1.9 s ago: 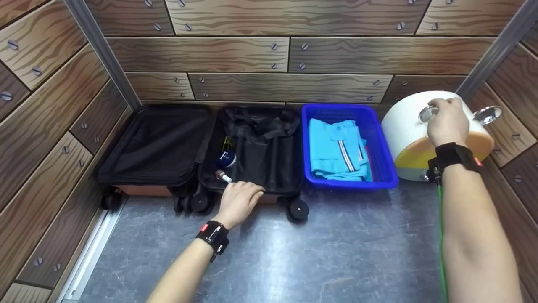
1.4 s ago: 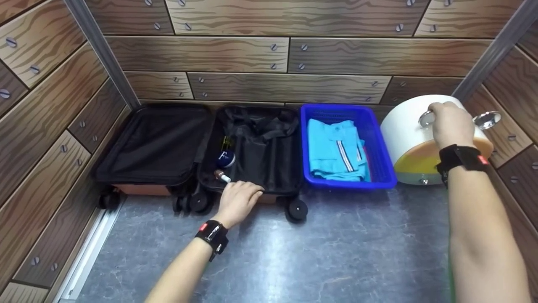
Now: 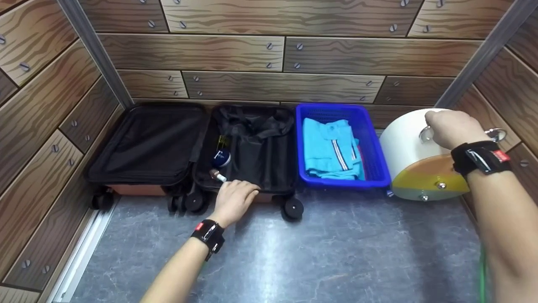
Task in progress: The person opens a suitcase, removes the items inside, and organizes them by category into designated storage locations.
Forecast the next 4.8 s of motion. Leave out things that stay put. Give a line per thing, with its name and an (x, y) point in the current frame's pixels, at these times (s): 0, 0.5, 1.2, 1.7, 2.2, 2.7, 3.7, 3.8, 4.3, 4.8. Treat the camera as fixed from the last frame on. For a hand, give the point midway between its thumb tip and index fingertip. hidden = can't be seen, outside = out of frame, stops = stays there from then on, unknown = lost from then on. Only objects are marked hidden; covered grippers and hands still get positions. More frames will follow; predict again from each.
white cosmetic organizer with colored drawers: (427, 156) (435, 167) (444, 197) (438, 215) (424, 224) (398, 224) stops
right hand: (435, 133) (436, 142) (439, 156) (432, 163) (407, 169) (384, 166) (407, 194) (407, 198) (406, 203) (409, 203)

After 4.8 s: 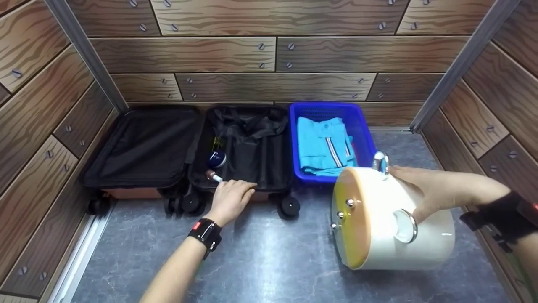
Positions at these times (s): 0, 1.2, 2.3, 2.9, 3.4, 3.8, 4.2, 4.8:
left hand: (263, 190) (359, 205) (318, 204) (315, 206) (282, 182) (240, 170) (227, 181) (228, 181)

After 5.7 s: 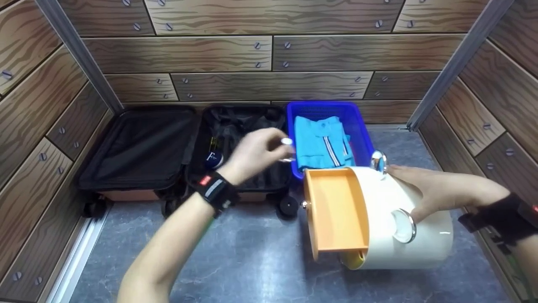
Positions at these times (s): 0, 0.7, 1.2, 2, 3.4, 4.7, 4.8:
small brown bottle with white cap: (286, 142) (335, 213) (339, 212) (348, 211) (348, 211) hidden hidden
left hand: (297, 151) (348, 211) (353, 212) (334, 187) (336, 205) (348, 219) (348, 218)

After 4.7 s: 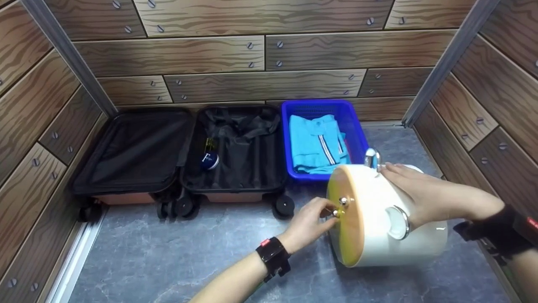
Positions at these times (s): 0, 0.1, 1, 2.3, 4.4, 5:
round navy compact with letter F: (209, 161) (209, 161) (209, 161) (209, 161) (214, 173) (218, 178)
left hand: (344, 217) (344, 216) (328, 215) (272, 183) (220, 179) (225, 183)

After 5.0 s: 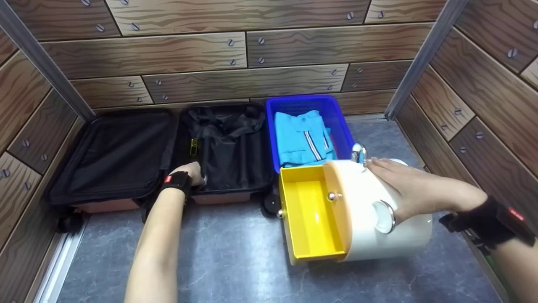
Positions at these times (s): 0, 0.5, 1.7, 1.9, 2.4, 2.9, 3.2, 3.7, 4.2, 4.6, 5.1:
round navy compact with letter F: (203, 179) (260, 151) (317, 220) (317, 219) (314, 214) (314, 214) (314, 214) (314, 214) hidden hidden hidden
left hand: (212, 184) (272, 152) (323, 216) (323, 216) (316, 200) (288, 215) (291, 215) (306, 213) (325, 212) (331, 212) (327, 216)

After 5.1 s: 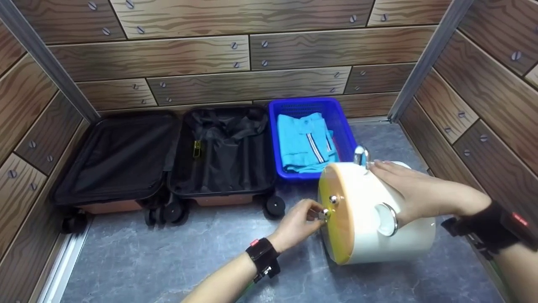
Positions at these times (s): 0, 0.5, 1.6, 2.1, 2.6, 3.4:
left hand: (330, 218) (329, 224) (302, 227) (295, 229) (270, 190) (216, 162)

